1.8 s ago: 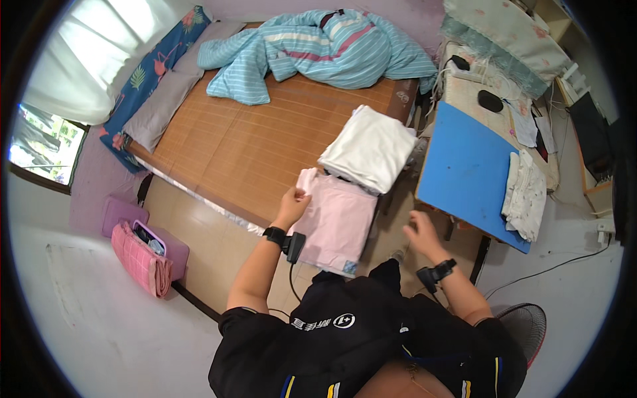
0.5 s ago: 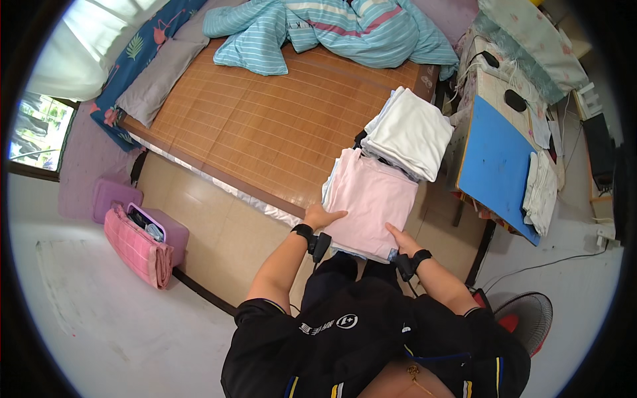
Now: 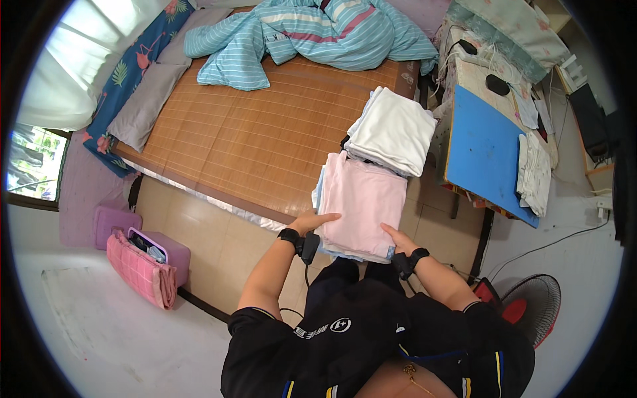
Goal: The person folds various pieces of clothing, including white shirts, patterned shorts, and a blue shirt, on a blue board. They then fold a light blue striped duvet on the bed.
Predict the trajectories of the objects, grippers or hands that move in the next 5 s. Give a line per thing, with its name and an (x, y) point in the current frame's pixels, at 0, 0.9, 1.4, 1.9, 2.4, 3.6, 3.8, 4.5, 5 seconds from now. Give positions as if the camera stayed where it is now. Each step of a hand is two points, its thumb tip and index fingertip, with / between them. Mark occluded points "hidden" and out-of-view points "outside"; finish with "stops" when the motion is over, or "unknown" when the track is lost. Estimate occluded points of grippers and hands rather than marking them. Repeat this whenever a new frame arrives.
pink-topped stack of folded clothes: (362, 207) (470, 218) (513, 137) (487, 145) (496, 144) stops
left hand: (337, 217)/(326, 214) (443, 202)/(443, 197) (489, 141)/(479, 141) (465, 162)/(452, 163) (397, 155)/(391, 158) (349, 228)/(331, 213) (358, 229)/(343, 214) (347, 223)/(331, 214) (349, 225)/(330, 215)
right hand: (382, 225)/(378, 228) (487, 229)/(475, 223) (522, 168)/(518, 163) (497, 174)/(497, 173) (495, 204)/(496, 206) (374, 237)/(371, 236) stops

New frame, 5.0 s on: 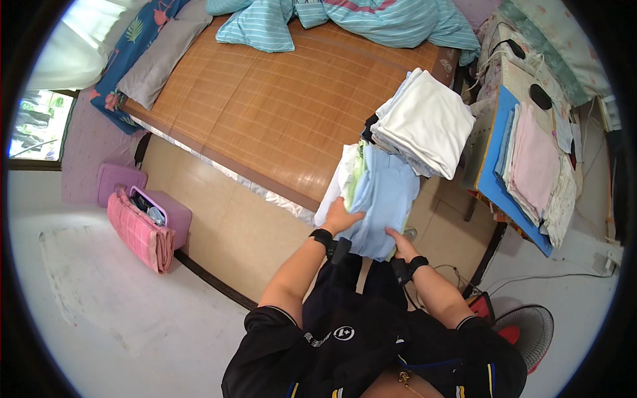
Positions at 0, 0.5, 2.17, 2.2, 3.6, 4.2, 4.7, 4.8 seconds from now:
light-blue-topped stack of folded clothes: (378, 201) (376, 201) (574, 241) (583, 235) (553, 168) (561, 170) (547, 158) (547, 158)
left hand: (362, 215)/(343, 200) (356, 204)/(351, 199) (529, 164)/(502, 144) (548, 157)/(520, 140) (542, 166)/(530, 158) (551, 169)/(560, 146) (529, 187)/(537, 142) (530, 187)/(537, 142)
right hand: (387, 230)/(383, 228) (389, 228)/(383, 229) (576, 224)/(553, 194) (587, 220)/(564, 187) (549, 196)/(540, 189) (551, 183)/(564, 174) (539, 157)/(547, 145) (540, 157)/(548, 144)

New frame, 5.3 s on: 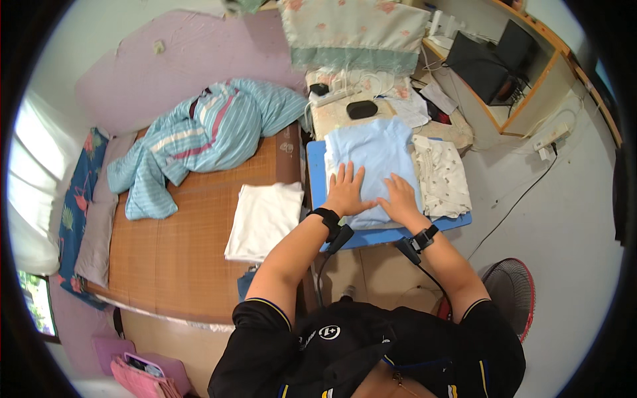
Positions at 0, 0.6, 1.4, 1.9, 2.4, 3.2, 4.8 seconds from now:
off-white-topped stack of folded clothes: (265, 221) (265, 221) (270, 222) (278, 219) (277, 224) (273, 217) (441, 175)
left hand: (373, 205)/(359, 167) (228, 279)/(219, 273) (251, 229)/(241, 231) (279, 235)/(262, 225) (260, 234)/(247, 240) (258, 220)/(253, 217) (422, 181)/(416, 193)
right hand: (380, 198)/(386, 180) (299, 280)/(300, 281) (289, 234)/(298, 235) (293, 231)/(293, 240) (292, 235)/(294, 241) (295, 230)/(286, 238) (463, 178)/(456, 175)

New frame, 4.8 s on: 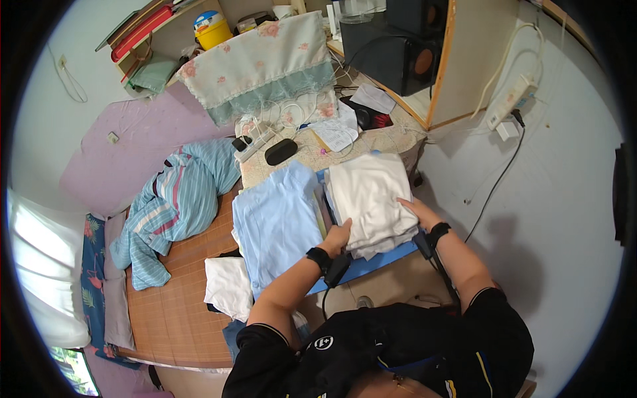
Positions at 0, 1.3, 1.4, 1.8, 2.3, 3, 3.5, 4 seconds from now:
white-topped stack of white and black clothes: (229, 286) (229, 286) (229, 286) (229, 286) (250, 279) (261, 277) stops
left hand: (350, 216)/(352, 228) (329, 231)/(307, 206) (309, 236)/(285, 215) (233, 264)/(216, 256) (219, 300)/(214, 301) (234, 288)/(228, 288) stops
right hand: (401, 197)/(397, 192) (367, 227)/(371, 205) (358, 229)/(361, 207) (263, 308)/(255, 291) (256, 306)/(269, 299) (262, 292)/(266, 296) stops

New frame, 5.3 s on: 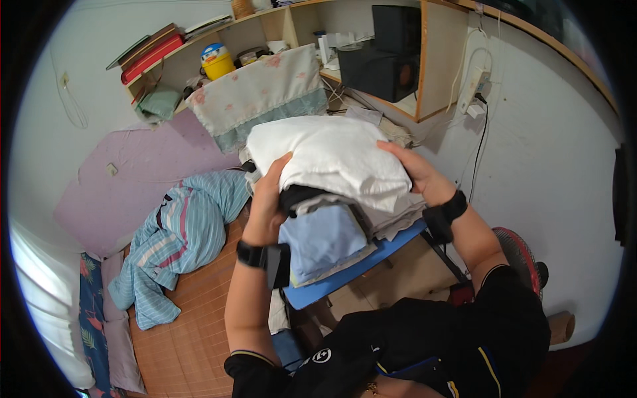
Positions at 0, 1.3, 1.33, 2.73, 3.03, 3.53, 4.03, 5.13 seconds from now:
white-topped stack of white and black clothes: (330, 161) (378, 182) stops
cream-topped stack of folded clothes: (278, 312) (278, 312) (278, 312) (278, 312) (278, 312) (278, 312) (258, 304) (262, 297)
left hand: (286, 155)/(299, 154) (397, 193)/(371, 166) (396, 194)/(371, 167) (337, 206)/(311, 197) (322, 215)/(298, 207) (249, 309)/(240, 314) (253, 324)/(245, 328) (266, 309)/(257, 312)
right hand: (379, 142)/(364, 151) (405, 182)/(408, 171) (404, 182)/(408, 166) (390, 193)/(384, 175) (371, 206)/(364, 187) (300, 321)/(290, 311) (287, 317)/(300, 310) (282, 303)/(283, 308)

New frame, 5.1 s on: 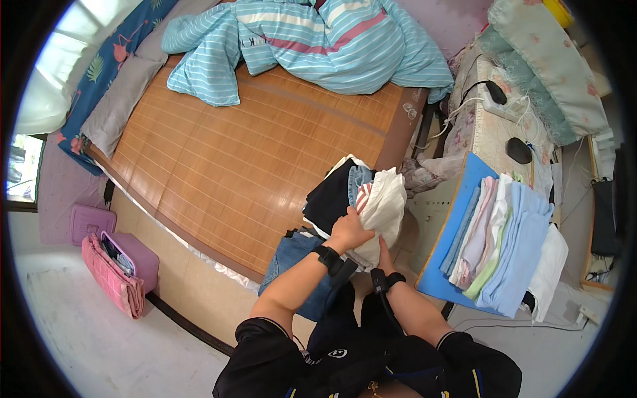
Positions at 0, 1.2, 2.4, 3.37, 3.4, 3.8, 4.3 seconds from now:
cream-topped stack of folded clothes: (376, 212) (520, 243) (515, 219) (533, 248) stops
black-topped stack of folded clothes: (328, 199) (328, 199) (328, 199) (328, 199) (328, 199) (350, 199) (351, 204)
left hand: (371, 233)/(350, 217) (516, 273)/(509, 245) unknown
right hand: (380, 234)/(369, 231) (528, 267)/(526, 252) (522, 223)/(529, 198) (516, 243)/(527, 213) (509, 244)/(519, 213) (355, 245)/(364, 232) (360, 232)/(368, 237)

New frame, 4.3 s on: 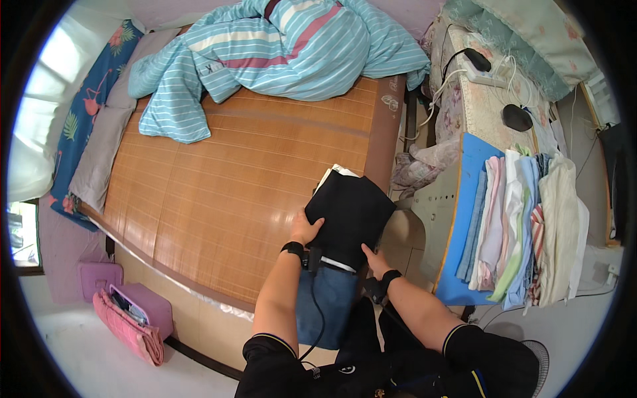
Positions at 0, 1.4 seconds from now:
left hand: (322, 221)/(302, 209) (339, 229)/(326, 216)
right hand: (363, 245)/(373, 247) (378, 240)/(361, 243)

